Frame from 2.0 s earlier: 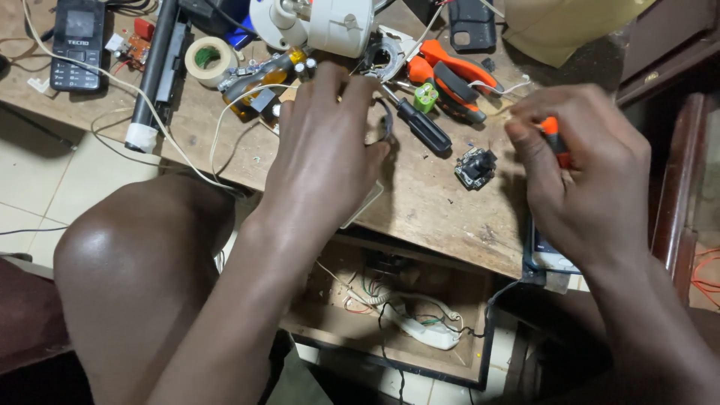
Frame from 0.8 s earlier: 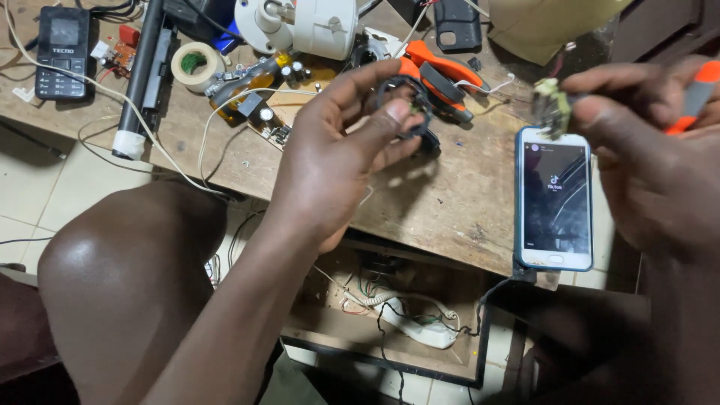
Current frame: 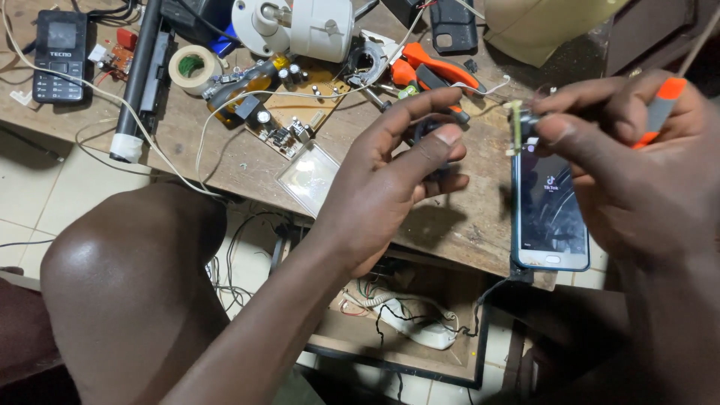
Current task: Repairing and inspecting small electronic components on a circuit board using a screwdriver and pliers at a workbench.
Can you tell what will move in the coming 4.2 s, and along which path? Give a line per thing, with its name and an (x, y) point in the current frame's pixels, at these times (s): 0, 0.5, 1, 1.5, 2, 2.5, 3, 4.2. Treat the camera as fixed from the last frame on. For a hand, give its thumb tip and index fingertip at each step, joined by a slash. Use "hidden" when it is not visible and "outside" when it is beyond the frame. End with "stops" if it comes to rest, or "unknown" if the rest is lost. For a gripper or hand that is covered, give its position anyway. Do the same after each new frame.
orange and grey screwdriver: (666, 96) (623, 113) (664, 117) (632, 119) (633, 120) (658, 119) (634, 193) (638, 188)
small camera lens circuit board: (521, 126) (484, 141) (457, 124) (454, 121) (453, 121) (444, 109) (428, 103) (418, 102)
black plastic ring: (434, 146) (427, 165) (415, 172) (414, 171) (411, 171) (402, 163) (387, 162) (377, 160)
left hand: (452, 134)/(462, 95) (477, 156)/(477, 121) (447, 128)/(450, 108) (443, 123)/(447, 113) (440, 121)/(444, 114) (428, 112)/(438, 104) (408, 103)/(420, 94) (399, 100)/(409, 92)
right hand: (551, 128)/(625, 130) (511, 157)/(589, 153) (599, 189)/(650, 147) (572, 183)/(615, 153) (574, 177)/(618, 151) (589, 155)/(636, 148) (567, 232)/(613, 213) (574, 227)/(617, 212)

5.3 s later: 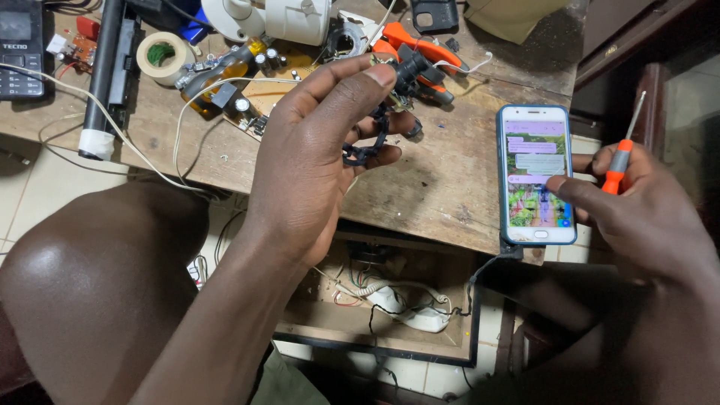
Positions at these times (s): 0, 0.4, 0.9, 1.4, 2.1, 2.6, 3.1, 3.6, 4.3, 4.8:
orange and grey screwdriver: (622, 153) (632, 152) (633, 152) (631, 152) (639, 149) (639, 149) (647, 155) (661, 158) (637, 174) (642, 164)
small camera lens circuit board: (405, 75) (405, 76) (407, 78) (407, 79) (399, 78) (397, 82) (397, 87) (396, 76) (389, 80) (389, 77)
white smartphone in blue case: (537, 174) (537, 174) (537, 174) (537, 174) (537, 174) (537, 174) (537, 174) (537, 174) (535, 163) (532, 160)
left hand: (385, 76)/(391, 71) (386, 76)/(394, 72) (389, 78)/(397, 73) (389, 80)/(396, 75) (383, 75)/(395, 67) (380, 80)/(386, 60) (386, 91)/(394, 69) (376, 75)/(393, 74) (372, 77)/(384, 76) (370, 74)/(385, 73)
right hand: (556, 180)/(599, 174) (573, 174)/(607, 170) (579, 178)/(609, 170) (575, 180)/(605, 171) (579, 175)/(610, 168) (581, 173)/(611, 167) (582, 177)/(622, 175) (594, 184)/(636, 180) (581, 234)/(618, 199) (580, 191)/(622, 188)

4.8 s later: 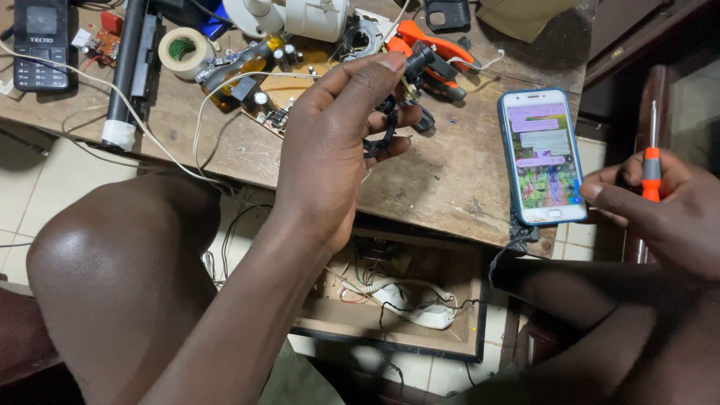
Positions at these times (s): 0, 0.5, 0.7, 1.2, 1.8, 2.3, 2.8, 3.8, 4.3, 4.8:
orange and grey screwdriver: (651, 161) (637, 140) (633, 140) (635, 142) (634, 138) (632, 139) (628, 141) (620, 139) (640, 143) (639, 147)
right hand: (589, 187)/(631, 184) (568, 177)/(610, 159) (566, 176)/(608, 160) (570, 185)/(610, 163) (573, 165)/(608, 157) (568, 171)/(607, 158) (560, 177)/(604, 162) (541, 184)/(598, 159) (578, 181)/(614, 160) (577, 188)/(613, 168)

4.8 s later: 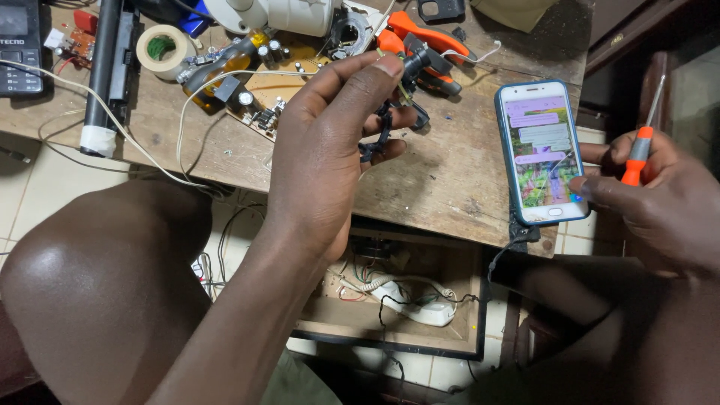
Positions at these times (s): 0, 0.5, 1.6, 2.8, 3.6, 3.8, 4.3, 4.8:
orange and grey screwdriver: (642, 139) (643, 141) (652, 145) (638, 146) (629, 138) (622, 136) (633, 141) (633, 137)
right hand: (578, 183)/(616, 162) (579, 180)/(616, 166) (585, 187)/(623, 168) (572, 201)/(612, 169) (559, 175)/(604, 157) (550, 169)/(596, 154) (566, 187)/(609, 160) (566, 169)/(610, 160)

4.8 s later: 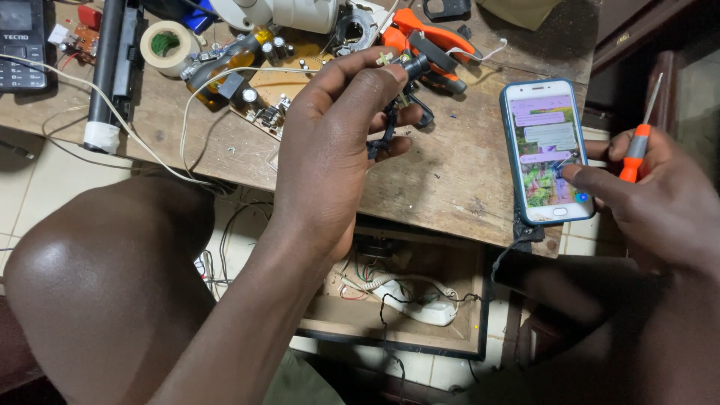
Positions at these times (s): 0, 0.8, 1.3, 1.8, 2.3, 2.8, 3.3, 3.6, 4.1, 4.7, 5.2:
orange and grey screwdriver: (640, 137) (649, 140) (642, 139) (626, 140) (639, 145) (643, 139) stops
right hand: (571, 169)/(616, 160) (588, 178)/(619, 161) (571, 181)/(613, 157) (543, 191)/(596, 163) (565, 200)/(614, 169) (574, 170)/(617, 161) (569, 164)/(615, 158) (568, 158)/(616, 157) (572, 180)/(616, 164) (580, 178)/(619, 164) (573, 170)/(613, 160)

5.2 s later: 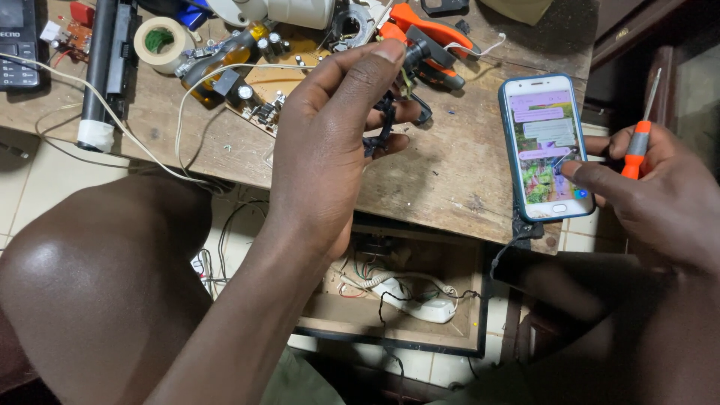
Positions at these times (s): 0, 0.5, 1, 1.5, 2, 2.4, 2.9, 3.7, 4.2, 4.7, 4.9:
orange and grey screwdriver: (641, 134) (634, 134) (637, 135) (634, 134) (625, 133) (633, 133) (630, 132) (643, 132) (640, 130) (653, 134) (651, 133)
small camera lens circuit board: (411, 60) (414, 62) (417, 63) (416, 64) (409, 76) stops
left hand: (391, 56)/(405, 56) (397, 58)/(409, 59) (400, 61)/(407, 65) (400, 62)/(408, 62) (397, 86)/(409, 54) (393, 86)/(406, 52) stops
right hand: (572, 166)/(613, 156) (567, 163)/(609, 158) (570, 167)/(613, 158) (568, 170)/(611, 155) (546, 167)/(599, 156) (566, 161)/(611, 156) (555, 164)/(607, 155) (576, 161)/(616, 154) (569, 156)/(615, 150) (596, 174)/(623, 155) (586, 174)/(622, 155)

